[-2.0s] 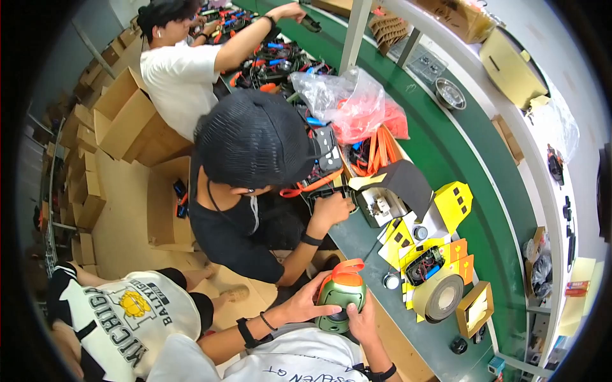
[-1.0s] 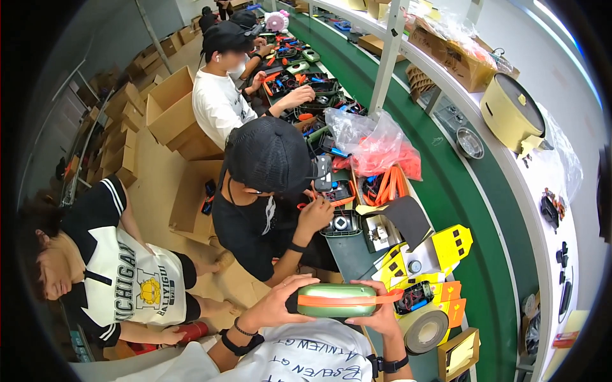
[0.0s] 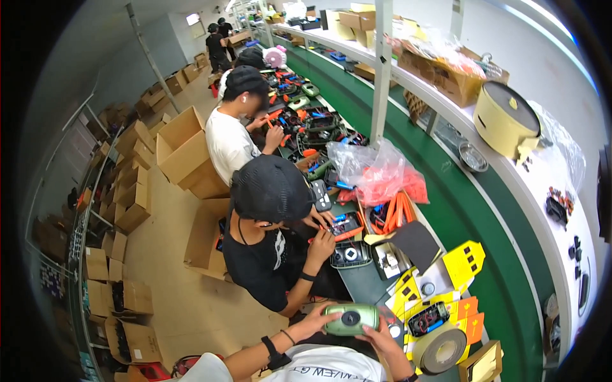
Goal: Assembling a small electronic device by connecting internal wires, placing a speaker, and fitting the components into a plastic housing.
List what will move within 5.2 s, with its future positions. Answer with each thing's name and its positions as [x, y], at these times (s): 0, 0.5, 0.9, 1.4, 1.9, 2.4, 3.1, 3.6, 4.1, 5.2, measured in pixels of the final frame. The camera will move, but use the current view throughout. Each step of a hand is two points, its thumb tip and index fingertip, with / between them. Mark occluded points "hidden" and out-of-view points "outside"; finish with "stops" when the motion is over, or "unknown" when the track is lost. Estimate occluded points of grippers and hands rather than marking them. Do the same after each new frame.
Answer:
green speaker with orange strap: [351, 319] [359, 291] [358, 289] [386, 305] [453, 297] [483, 287] hidden hidden hidden hidden
left hand: [339, 314]/[340, 308] [350, 287]/[347, 285] [346, 284]/[347, 290] [368, 305]/[368, 300] [400, 308]/[402, 306] [275, 311]/[279, 312] [218, 307]/[226, 307] [142, 304]/[144, 302] [89, 260]/[90, 259] [128, 183]/[129, 183]
right hand: [363, 326]/[370, 312] [370, 332]/[366, 331] [366, 327]/[362, 326] [382, 316]/[395, 304] [445, 311]/[455, 310] [482, 289]/[477, 295] [275, 320]/[279, 287] [185, 309]/[185, 291] [152, 220]/[154, 211] [143, 172]/[145, 171]

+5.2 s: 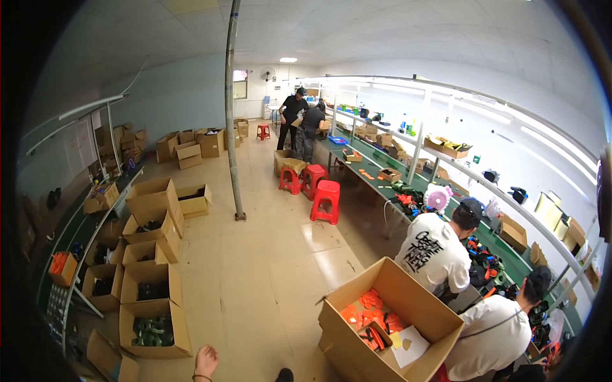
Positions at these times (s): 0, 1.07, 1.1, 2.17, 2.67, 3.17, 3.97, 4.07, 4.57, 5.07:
red plastic stool: [326, 201] [326, 201] [326, 201] [326, 201] [326, 201] [334, 193] [353, 190] [353, 189] [361, 173] hidden
left hand: [202, 348]/[206, 348] [179, 193]/[182, 193] [183, 188]/[186, 188] [331, 99]/[332, 100] unknown
right hand: outside [430, 205]/[434, 204] [438, 201]/[443, 200] [361, 172]/[361, 172] [343, 188]/[342, 188] [330, 195]/[331, 201] [344, 208]/[351, 211] [345, 208]/[348, 212] [348, 199]/[351, 199] [360, 203]/[364, 203]

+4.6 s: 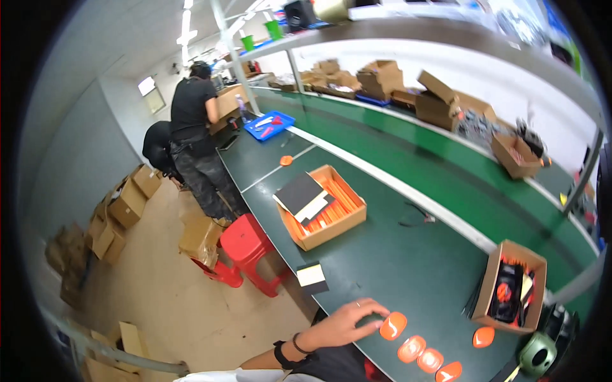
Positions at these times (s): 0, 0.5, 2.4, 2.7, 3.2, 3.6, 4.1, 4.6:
small black and yellow foam pad: [312, 278] [318, 273] [352, 269] stops
orange end cap with holes: [286, 160] [286, 160] [286, 160] [280, 159] [283, 181] [287, 203] [307, 270] hidden
orange end cap with buttons: hidden hidden [304, 177] [304, 177] [315, 177] [291, 210] [306, 287] hidden
left hand: [380, 323]/[386, 312] [323, 284]/[316, 256] [295, 193]/[296, 184] [300, 171]/[288, 156] [325, 187]/[328, 168] [299, 224]/[303, 206] [309, 302]/[312, 279] [309, 301]/[319, 300]
right hand: [340, 340]/[348, 329] [383, 370]/[394, 359] [461, 369]/[471, 366] unknown

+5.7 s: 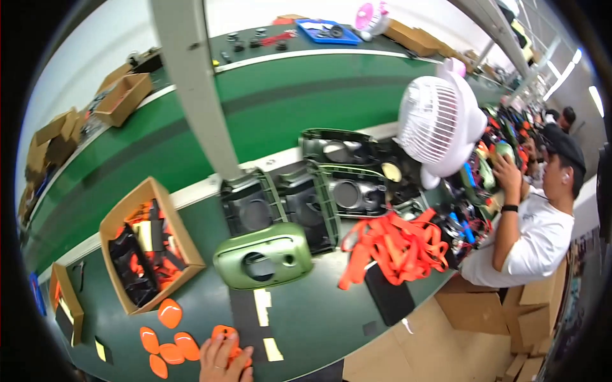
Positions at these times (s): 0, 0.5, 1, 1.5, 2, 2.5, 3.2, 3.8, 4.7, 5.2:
orange end cap with holes: [225, 336] [222, 330] [173, 313] [178, 316] [182, 318] [186, 314] stops
orange end cap with buttons: [238, 355] [234, 348] [212, 343] [189, 336] stops
open housing with blue battery: hidden [477, 228] [477, 228] [471, 224] [494, 251] [398, 337] [270, 368] [257, 349] [261, 355] [263, 355]
round black speaker driver: hidden hidden hidden hidden hidden hidden [294, 347] [291, 344] [316, 361] [318, 329]
left hand: [251, 368]/[253, 350] [236, 354]/[238, 335] [194, 333]/[193, 312] [196, 335]/[181, 312] [198, 336]/[182, 314] [289, 381]/[283, 348] [254, 362]/[268, 333] [210, 337]/[218, 319] [258, 357]/[249, 328] [256, 357]/[254, 335]
right hand: [334, 340]/[333, 342] [355, 340]/[353, 342] [474, 284]/[474, 284] [463, 244]/[495, 211] [481, 272]/[512, 240] [374, 355]/[440, 316] [317, 343]/[316, 314] [319, 345]/[322, 321] [315, 366]/[310, 347] [328, 329]/[311, 322]

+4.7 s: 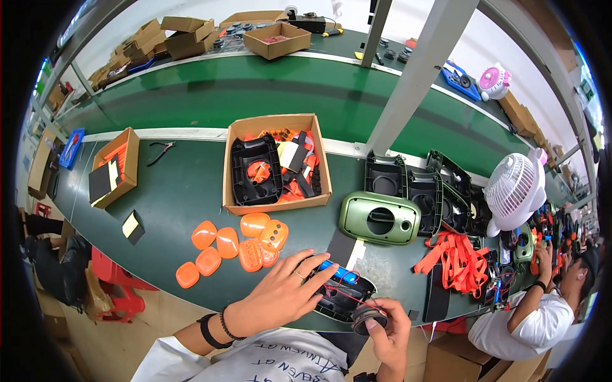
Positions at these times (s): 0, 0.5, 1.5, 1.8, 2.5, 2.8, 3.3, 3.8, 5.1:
round black speaker driver: [368, 319] [395, 287] [342, 244] stops
left hand: [319, 299]/[334, 267] [317, 297]/[334, 275] [318, 299]/[326, 262] [319, 302]/[328, 274] [326, 303]/[324, 288] [323, 298]/[319, 290] [319, 287]/[319, 283] [333, 308]/[348, 281] [314, 315]/[331, 286]
right hand: [364, 323]/[370, 304] [396, 292]/[397, 276] [363, 295]/[359, 284] [361, 308]/[357, 298] [345, 290]/[348, 285] [344, 292]/[345, 285] [344, 304]/[343, 292] [322, 330]/[344, 296] [326, 320]/[343, 301]

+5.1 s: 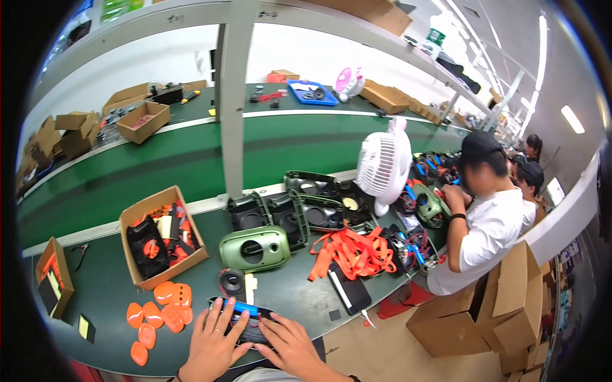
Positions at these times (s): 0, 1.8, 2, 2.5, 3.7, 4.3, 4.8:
orange end panel: hidden hidden hidden [194, 324] [203, 312] [204, 309] [210, 314]
open housing with blue battery: [247, 323] [239, 328] [236, 340] [257, 330] [237, 321] [242, 323] [250, 324]
left hand: [249, 348]/[246, 318] [169, 331]/[158, 316] [168, 336]/[163, 321] [199, 328]/[196, 314] [204, 322]/[198, 309] [204, 320]/[198, 306] [212, 324]/[204, 307]
right hand: [259, 348]/[263, 326] [254, 359]/[263, 313] [258, 365]/[260, 320] [274, 361]/[284, 314] [237, 351]/[227, 324] [229, 348]/[221, 343] [233, 355]/[219, 345]

